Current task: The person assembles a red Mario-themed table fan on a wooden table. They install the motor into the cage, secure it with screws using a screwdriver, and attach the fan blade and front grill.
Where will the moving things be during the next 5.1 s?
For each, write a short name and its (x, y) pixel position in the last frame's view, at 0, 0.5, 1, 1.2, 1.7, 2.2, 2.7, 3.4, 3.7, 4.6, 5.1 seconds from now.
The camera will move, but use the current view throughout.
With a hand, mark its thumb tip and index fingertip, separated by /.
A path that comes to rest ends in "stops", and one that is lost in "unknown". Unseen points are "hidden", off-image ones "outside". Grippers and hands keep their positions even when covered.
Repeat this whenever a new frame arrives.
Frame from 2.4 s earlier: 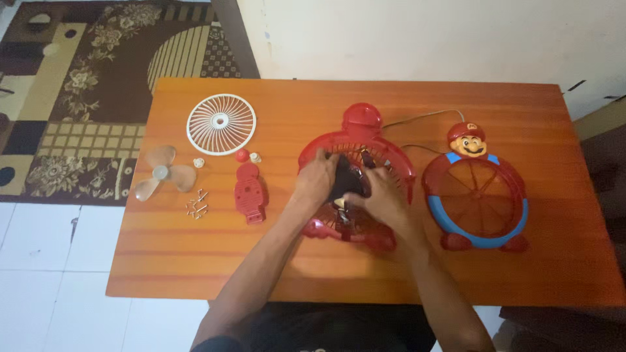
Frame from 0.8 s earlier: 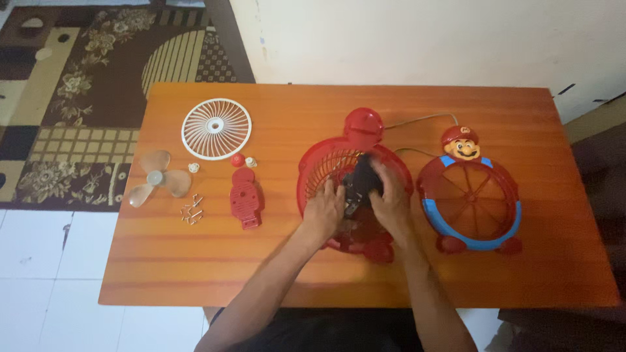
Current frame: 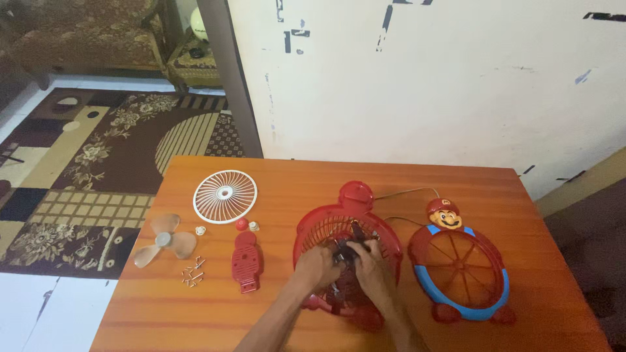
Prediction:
black cloth: (345, 249) (345, 249) (347, 249) (347, 250) (349, 251) (349, 249) (355, 248) (357, 256) (358, 257) (351, 255) (347, 251)
left hand: (343, 264)/(336, 252) (343, 262)/(333, 249) (343, 262)/(331, 246) (343, 263)/(332, 248) (346, 274)/(331, 245) (342, 274)/(335, 250) (338, 270)/(337, 254) (353, 288)/(334, 241) (342, 275)/(329, 247) (342, 285)/(327, 244) (352, 277)/(325, 240)
right hand: (356, 257)/(350, 243) (354, 253)/(356, 246) (355, 250)/(358, 244) (348, 253)/(350, 245) (350, 253)/(352, 245) (355, 251)/(358, 244) (353, 243)/(358, 238) (353, 250)/(356, 247) (354, 248)/(360, 240) (345, 249)/(351, 243) (346, 242)/(349, 236)

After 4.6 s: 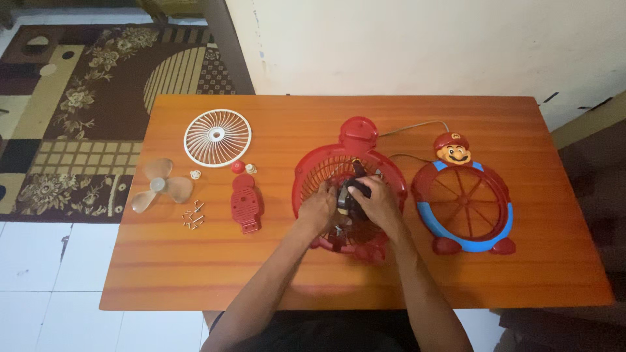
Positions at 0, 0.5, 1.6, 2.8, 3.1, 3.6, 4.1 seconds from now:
black cloth: (357, 195) (353, 191) (411, 166) (381, 175) (372, 171) (369, 181) (366, 174)
metal fan motor: (344, 198) (346, 198) (349, 189) (359, 169) (352, 168) (351, 166) (350, 162)
left hand: (348, 224)/(333, 185) (358, 217)/(330, 181) (341, 186)/(339, 192) (344, 170)/(338, 155) (337, 154)/(343, 159) (336, 149)/(341, 157) (335, 149)/(341, 154)
right hand: (351, 189)/(357, 183) (352, 182)/(355, 176) (431, 154)/(428, 150) (373, 167)/(372, 158) (363, 164)/(364, 154) (365, 169)/(370, 162) (368, 161)/(370, 159)

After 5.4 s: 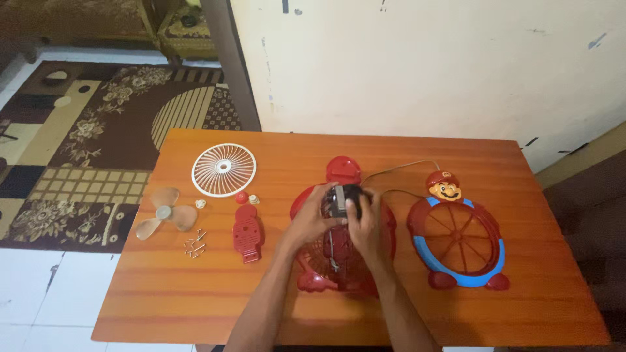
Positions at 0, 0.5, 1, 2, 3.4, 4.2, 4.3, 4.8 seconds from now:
black cloth: (354, 200) (356, 199) (355, 201) (347, 204) (365, 203) (343, 205) (345, 206) (360, 214)
right hand: (350, 203)/(356, 194) (351, 200)/(351, 189) (350, 198)/(354, 188) (347, 210)/(344, 198) (361, 197)/(361, 190) (344, 216)/(341, 204) (345, 216)/(341, 206) (363, 219)/(357, 211)

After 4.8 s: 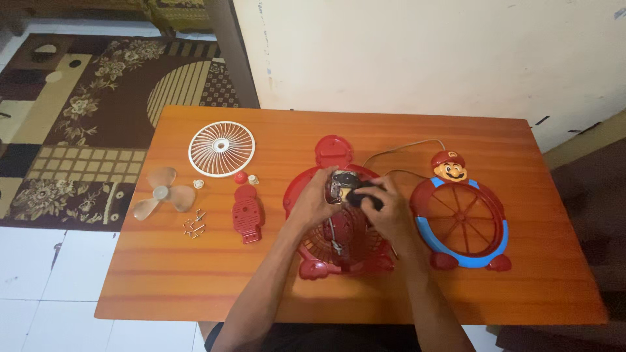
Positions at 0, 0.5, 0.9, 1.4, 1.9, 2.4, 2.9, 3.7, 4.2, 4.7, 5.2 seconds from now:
black cloth: (365, 196) (377, 221) (357, 212) (356, 207) (355, 198) (352, 203) (353, 205) (346, 214) (345, 215) (338, 216) (334, 217)
metal fan motor: (342, 187) (338, 183) (341, 186) (344, 187) (343, 197) (341, 202) (340, 202) (336, 214) (335, 215) (332, 220) (331, 224)
left hand: (346, 205)/(336, 168) (344, 199)/(329, 165) (344, 204)/(339, 172) (337, 205)/(341, 186) (332, 208)/(334, 188) (328, 230)/(320, 223) (329, 221)/(318, 216) (322, 224)/(317, 219) (320, 219)/(321, 215) (316, 224)/(326, 198) (319, 234)/(322, 204)
right hand: (368, 201)/(362, 192) (372, 203)/(372, 192) (341, 206)/(344, 180) (340, 207)/(354, 174) (347, 219)/(347, 181) (345, 221)/(346, 184) (341, 219)/(348, 186) (347, 233)/(340, 198) (345, 235)/(340, 200) (343, 236)/(334, 202) (337, 240)/(331, 202)

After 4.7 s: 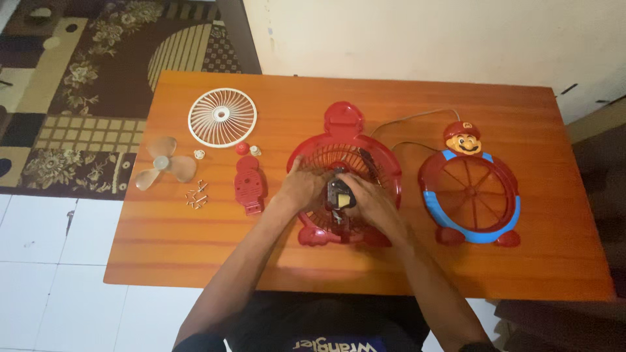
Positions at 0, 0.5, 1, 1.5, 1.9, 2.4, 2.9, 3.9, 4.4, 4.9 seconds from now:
black cloth: (344, 191) (341, 191) (339, 190) (340, 189) (340, 189) (382, 207) (356, 195) (354, 189) (363, 187) (388, 173)
metal fan motor: (338, 195) (337, 198) (336, 199) (336, 197) (338, 199) (342, 201) (343, 199) (346, 204) (349, 207) (330, 201)
left hand: (322, 198)/(333, 172) (324, 208)/(329, 178) (322, 204)/(327, 180) (326, 201)/(332, 176) (326, 194)/(330, 181) (326, 194)/(328, 179) (327, 196)/(336, 181) (328, 205)/(336, 183) (339, 201)/(345, 171) (343, 173)/(344, 146)
right hand: (349, 211)/(341, 176) (342, 215)/(338, 176) (343, 216)/(337, 176) (344, 214)/(340, 178) (343, 213)/(340, 179) (368, 194)/(366, 182) (352, 207)/(353, 191) (352, 199)/(355, 186) (357, 192)/(358, 181) (378, 164)/(384, 163)

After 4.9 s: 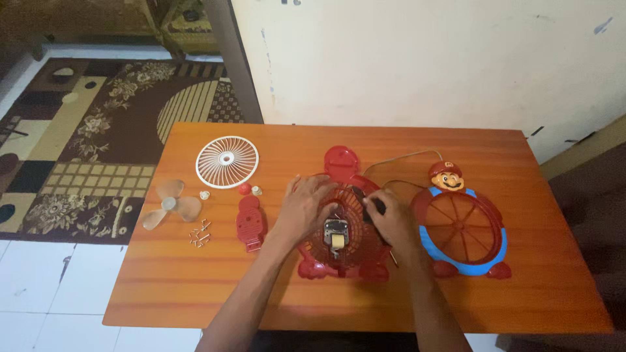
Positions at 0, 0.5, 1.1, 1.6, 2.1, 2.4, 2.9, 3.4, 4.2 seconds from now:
black cloth: (375, 208) (391, 230) (369, 214) (366, 216) (366, 224) (373, 231) (373, 252) (378, 248) (378, 248)
red rear fan cage: (339, 220) (340, 223) (328, 212) (326, 214) (324, 210) stops
left hand: (334, 208)/(334, 184) (323, 223)/(312, 196) (309, 210)/(300, 187) (303, 210)/(296, 189) (302, 212)/(299, 189) (303, 211)/(299, 187) (306, 211)/(305, 190) (303, 208)/(302, 191) (201, 218)/(203, 208)
right hand: (365, 200)/(370, 199) (384, 217)/(388, 216) (362, 204)/(365, 204) (358, 205)/(362, 205) (358, 204)/(360, 204) (371, 207)/(372, 208) (374, 219)/(378, 219) (404, 215)/(406, 212) (231, 230)/(230, 226)

